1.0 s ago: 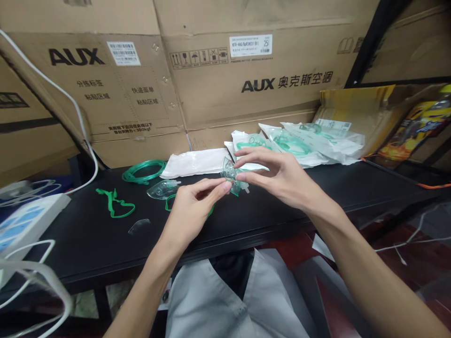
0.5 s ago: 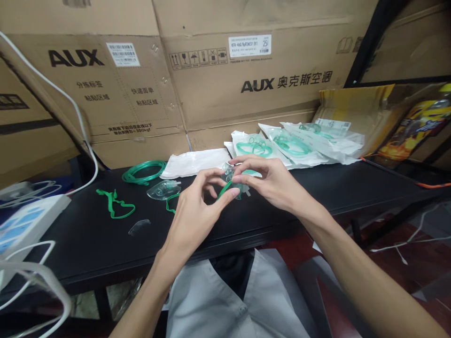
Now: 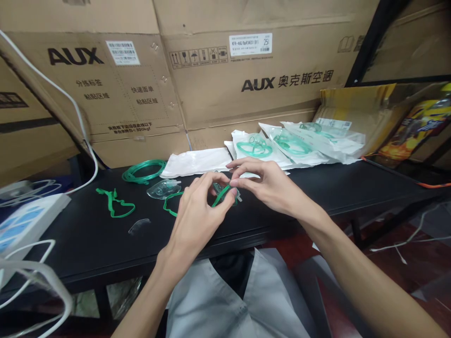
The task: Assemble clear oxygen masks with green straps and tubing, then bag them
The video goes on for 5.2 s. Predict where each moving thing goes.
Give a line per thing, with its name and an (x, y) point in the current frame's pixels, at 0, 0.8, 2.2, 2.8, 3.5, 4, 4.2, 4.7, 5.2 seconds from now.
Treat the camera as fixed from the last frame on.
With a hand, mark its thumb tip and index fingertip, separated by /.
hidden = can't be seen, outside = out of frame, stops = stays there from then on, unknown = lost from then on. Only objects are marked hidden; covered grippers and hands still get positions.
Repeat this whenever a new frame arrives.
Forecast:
clear oxygen mask: (227, 192) (221, 191) (243, 183) (240, 181) (227, 183) (227, 184) (225, 185) (227, 188) (231, 192)
green elastic strap: (221, 195) (224, 184) (204, 196) (215, 193) (211, 199) (210, 201) (209, 204) (220, 213) (219, 210)
left hand: (232, 192)/(229, 186) (226, 191)/(224, 186) (199, 198)/(199, 200) (211, 199)/(211, 202) (212, 186)/(211, 189) (210, 186)/(209, 189) (213, 188)/(213, 192) (215, 186)/(214, 186) (220, 186)/(216, 173)
right hand: (234, 182)/(231, 186) (252, 160)/(253, 167) (232, 191)/(231, 175) (236, 186)/(229, 171) (227, 198)/(219, 180) (224, 199)/(221, 181) (222, 200)/(219, 184) (227, 173)/(220, 178) (224, 180)/(225, 182)

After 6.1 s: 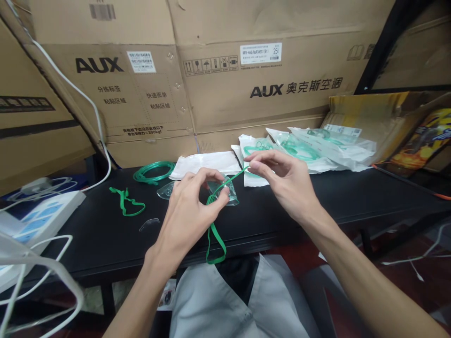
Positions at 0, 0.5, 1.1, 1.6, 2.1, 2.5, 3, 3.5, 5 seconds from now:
clear oxygen mask: (225, 192) (226, 193) (227, 186) (236, 167) (244, 169) (265, 163) (256, 192) (256, 191) (307, 195)
green elastic strap: (215, 230) (213, 230) (212, 224) (225, 219) (229, 183) (223, 186) (223, 205) (224, 200) (279, 199)
coiled green tubing: (154, 172) (154, 172) (154, 172) (154, 172) (154, 172) (154, 172) (154, 172) (155, 168) (255, 190)
left hand: (224, 190)/(223, 184) (226, 193)/(223, 187) (224, 175)/(221, 171) (233, 187)/(234, 180) (230, 190)/(225, 189) (206, 201)/(201, 203) (169, 172)/(171, 172) (159, 183)/(157, 180) (220, 212)/(232, 206)
right hand: (252, 163)/(251, 167) (260, 156)/(259, 160) (225, 181)/(228, 169) (236, 179)/(240, 156) (237, 185)/(241, 163) (264, 179)/(267, 160) (253, 202)/(249, 189) (252, 203)/(249, 189) (301, 205)/(295, 186)

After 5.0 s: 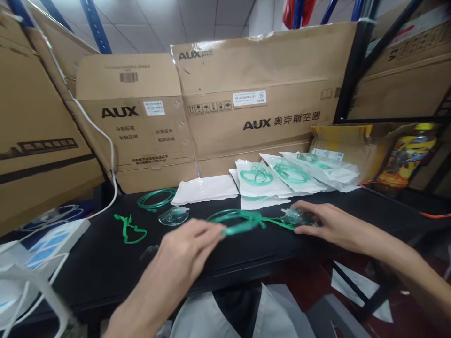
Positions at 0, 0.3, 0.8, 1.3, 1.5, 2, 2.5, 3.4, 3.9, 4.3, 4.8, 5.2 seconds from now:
clear oxygen mask: (299, 218) (299, 212) (301, 214) (301, 214) (301, 214) (303, 212) (285, 174) (242, 220) (243, 218) (239, 219) (234, 221) (233, 223)
green elastic strap: (275, 222) (274, 221) (250, 219) (250, 219) (250, 219) (271, 217) (260, 174) (254, 237) (263, 213) (253, 231) stops
coiled green tubing: (235, 222) (227, 241) (227, 240) (230, 224) (230, 229) (229, 230) (225, 227) (216, 225) (217, 230) (215, 232) stops
left hand: (217, 237)/(228, 231) (204, 257)/(215, 247) (223, 213)/(222, 216) (205, 210)/(208, 216) (210, 224)/(217, 231) (225, 242)/(219, 243) (224, 231)/(227, 228) (226, 222)/(227, 221) (228, 223)/(230, 222) (225, 220)/(229, 217) (224, 218)/(226, 214) (221, 217)/(223, 218)
right hand: (295, 228)/(289, 209) (296, 218)/(289, 196) (267, 232)/(260, 234) (269, 224)/(254, 231) (240, 234)/(239, 239) (295, 219)/(290, 195) (275, 180)/(277, 170) (236, 229)/(234, 214) (237, 229)/(234, 211) (233, 224)/(232, 213) (232, 218)/(235, 227) (228, 219)/(238, 226)

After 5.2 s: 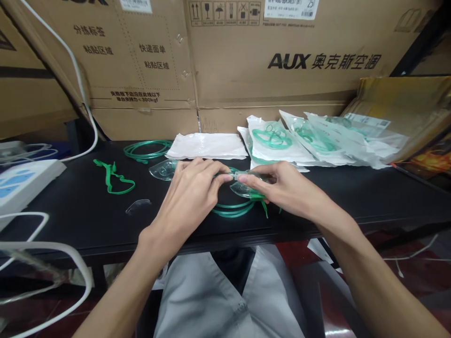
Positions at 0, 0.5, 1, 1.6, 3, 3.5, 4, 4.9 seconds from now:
clear oxygen mask: (247, 185) (250, 185) (252, 184) (253, 178) (248, 182) (251, 185) (250, 184) (244, 184)
green elastic strap: (261, 199) (264, 199) (260, 195) (268, 177) (260, 193) (265, 198) (265, 199) hidden
left hand: (227, 177)/(229, 178) (228, 177)/(231, 183) (225, 179)/(230, 191) (235, 183)/(232, 193) (232, 176)/(237, 174) (229, 178)/(231, 181) (227, 177)/(230, 181) (227, 187)/(227, 185)
right hand: (239, 180)/(247, 190) (243, 181)/(251, 193) (245, 181)/(238, 177) (248, 186)/(237, 172) (246, 179)/(243, 183) (247, 181)/(256, 193) (246, 179)/(248, 186) (240, 195)/(226, 175)

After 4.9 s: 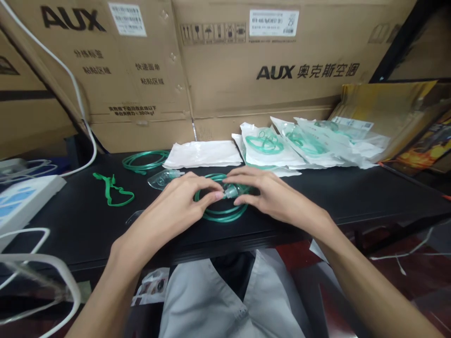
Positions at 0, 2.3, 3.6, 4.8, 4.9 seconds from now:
clear oxygen mask: (238, 191) (280, 223) (281, 222) (384, 214) (377, 218)
green elastic strap: hidden (250, 203) (252, 202) (311, 200) (301, 201)
coiled green tubing: (223, 198) (269, 266) (271, 256) (367, 283) (360, 284)
white packaging bag: (204, 154) (204, 154) (197, 153) (215, 181) (216, 183)
left hand: (223, 194)/(223, 192) (203, 246)/(197, 271) (232, 156)/(227, 150) (225, 224)/(224, 214) (224, 223)/(224, 216)
right hand: (235, 202)/(221, 183) (263, 269)/(230, 252) (266, 271)/(231, 252) (402, 337)/(287, 267) (389, 335)/(284, 272)

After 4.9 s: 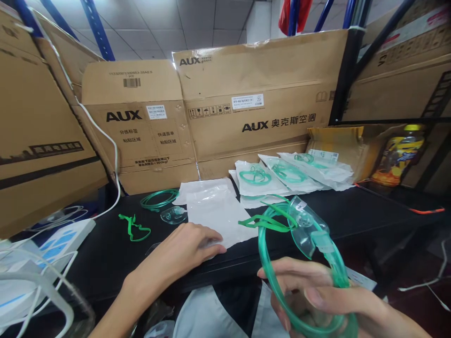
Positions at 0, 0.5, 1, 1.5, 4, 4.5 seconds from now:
clear oxygen mask: (307, 228) (294, 234) (275, 238) (265, 247) (281, 141) (297, 152)
green elastic strap: (266, 222) (258, 229) (247, 237) (241, 245) hidden hidden
coiled green tubing: (302, 272) (293, 281) (278, 282) (271, 289) (288, 145) (302, 154)
white packaging bag: (217, 214) (215, 214) (222, 214) (225, 215) (292, 148) (306, 157)
left hand: (224, 246)/(225, 242) (230, 224)/(228, 233) (236, 222)/(239, 227) (238, 222)/(245, 220) (289, 267)/(295, 269) (267, 247)/(271, 266)
right hand: (309, 295)/(262, 274) (298, 307)/(257, 285) (272, 283)/(248, 282) (267, 263)/(249, 304) (289, 150)/(287, 149) (316, 144)/(314, 146)

